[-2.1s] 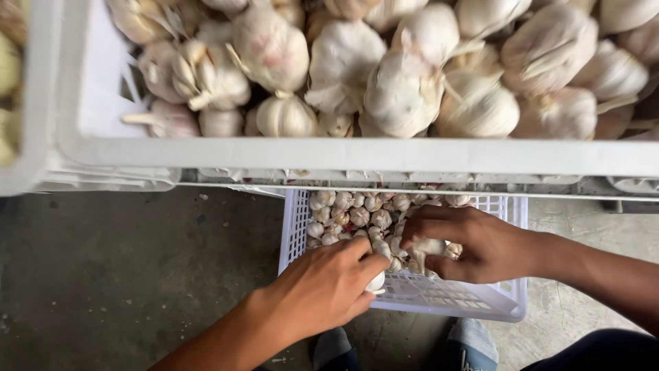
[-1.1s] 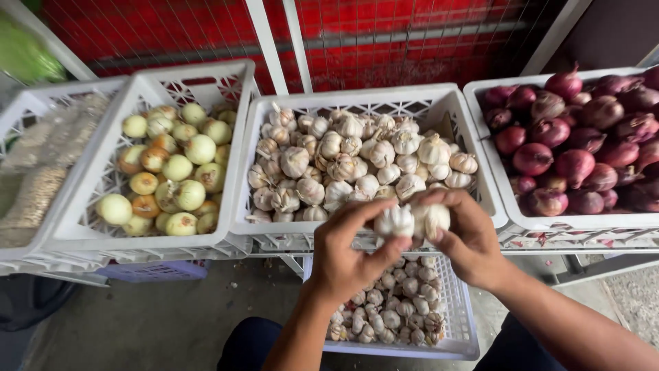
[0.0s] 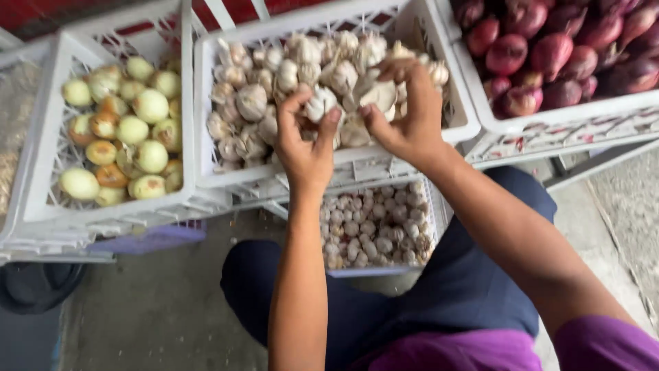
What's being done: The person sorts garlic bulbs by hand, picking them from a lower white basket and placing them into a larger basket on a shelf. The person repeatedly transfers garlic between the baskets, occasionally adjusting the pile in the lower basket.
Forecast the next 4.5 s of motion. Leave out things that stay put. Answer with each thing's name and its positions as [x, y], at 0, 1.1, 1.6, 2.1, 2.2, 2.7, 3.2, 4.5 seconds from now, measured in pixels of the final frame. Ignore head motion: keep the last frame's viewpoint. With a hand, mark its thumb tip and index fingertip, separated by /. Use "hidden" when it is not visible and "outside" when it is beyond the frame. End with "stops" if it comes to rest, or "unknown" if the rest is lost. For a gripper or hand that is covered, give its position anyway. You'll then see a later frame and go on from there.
white garlic bulb: [319, 104] [291, 106] [332, 57] [379, 54] stops
cream garlic bulb: [377, 96] [404, 49] hidden hidden hidden hidden hidden hidden
left hand: [336, 112]/[310, 95] [309, 103]/[287, 89] [334, 112]/[303, 89] [318, 112]/[298, 98] [318, 115]/[300, 101] [325, 142]/[314, 135] [368, 188]/[350, 171] [351, 247]/[353, 225]
right hand: [369, 102]/[388, 74] [299, 46]/[304, 49] [324, 80]/[328, 43] unknown

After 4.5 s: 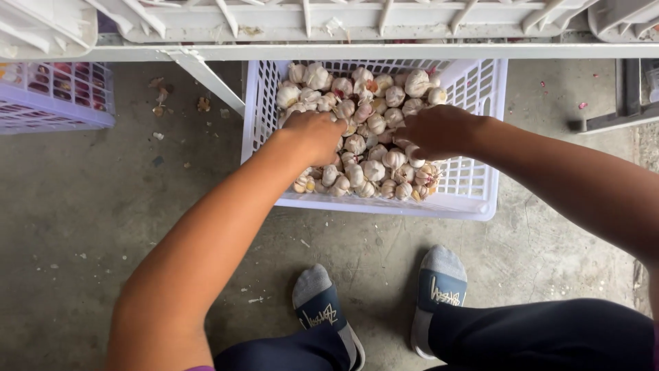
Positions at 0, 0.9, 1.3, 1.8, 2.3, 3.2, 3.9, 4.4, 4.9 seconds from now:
left hand: [332, 163]/[340, 126] [317, 179]/[329, 160] [319, 151]/[344, 139] [430, 248]/[480, 181] unknown
right hand: [411, 159]/[392, 137] [427, 137]/[418, 131] [417, 152]/[398, 134] [493, 214]/[457, 150] unknown

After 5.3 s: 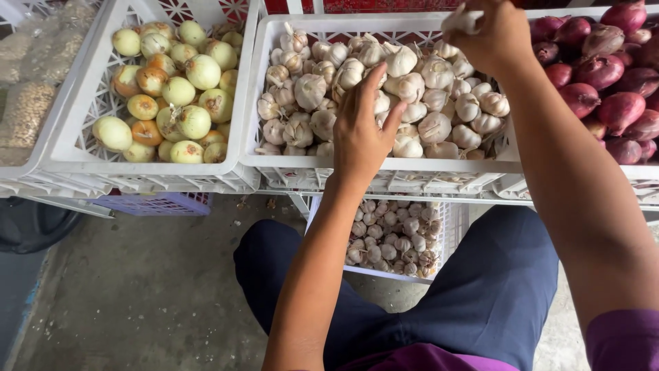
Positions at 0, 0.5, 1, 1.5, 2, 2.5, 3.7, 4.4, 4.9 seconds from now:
left hand: [408, 103]/[379, 64] [394, 102]/[380, 79] [409, 109]/[382, 49] [423, 70]/[441, 4] [464, 31]/[493, 11] [367, 51]/[358, 30] [335, 35]/[326, 25] [389, 107]/[377, 46] [407, 126]/[394, 57]
right hand: [447, 38]/[462, 10] [413, 75]/[423, 43] [402, 91]/[392, 58] [424, 149]/[441, 62] [446, 101]/[494, 36] [368, 117]/[362, 73] [428, 64]/[425, 56] [416, 82]/[433, 32] [418, 86]/[437, 34]

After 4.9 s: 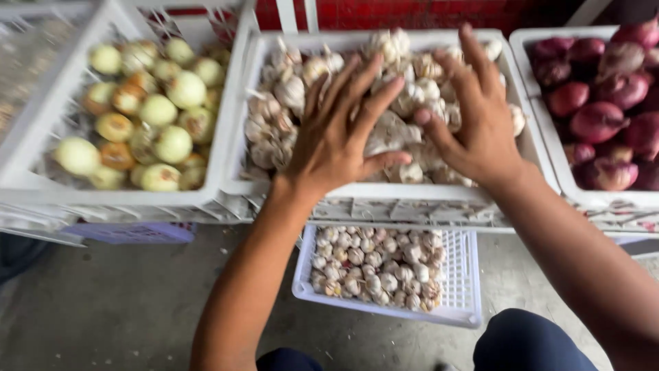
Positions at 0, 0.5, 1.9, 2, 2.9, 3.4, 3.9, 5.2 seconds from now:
right hand: [423, 115]/[444, 56] [446, 216]/[449, 197] [383, 312]/[374, 282] [385, 314]/[377, 284] [388, 315]/[378, 279] [387, 318]/[380, 280] [380, 303]/[370, 282] [400, 322]/[390, 313]

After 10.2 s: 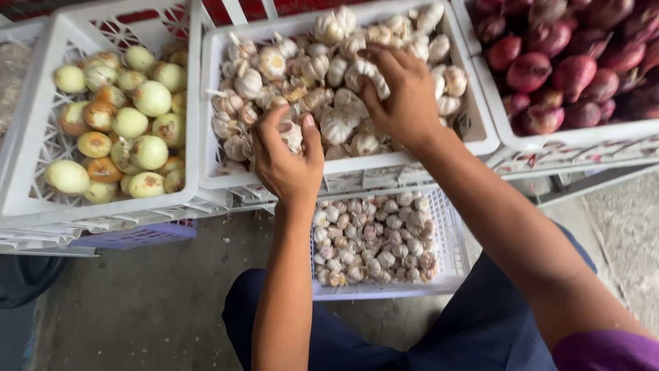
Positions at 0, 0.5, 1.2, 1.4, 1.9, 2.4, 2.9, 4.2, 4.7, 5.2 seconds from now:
smooth white garlic bulb: hidden hidden hidden hidden hidden hidden hidden [366, 262] [380, 272] [383, 278]
left hand: [304, 119]/[283, 107] [364, 145]/[348, 131] [387, 247]/[386, 243] [373, 242]/[368, 227] [329, 236]/[338, 217] [337, 253]/[341, 230] [336, 245]/[344, 235] [370, 271]/[366, 256] [382, 283]/[380, 260] [387, 287]/[380, 260]
right hand: [367, 79]/[362, 56] [371, 100]/[367, 68] [406, 240]/[409, 223] [397, 234]/[397, 231] [370, 234]/[360, 222] [363, 248]/[348, 225] [366, 243]/[354, 225] [389, 257]/[377, 240] [417, 265]/[391, 243] [419, 276]/[399, 257]

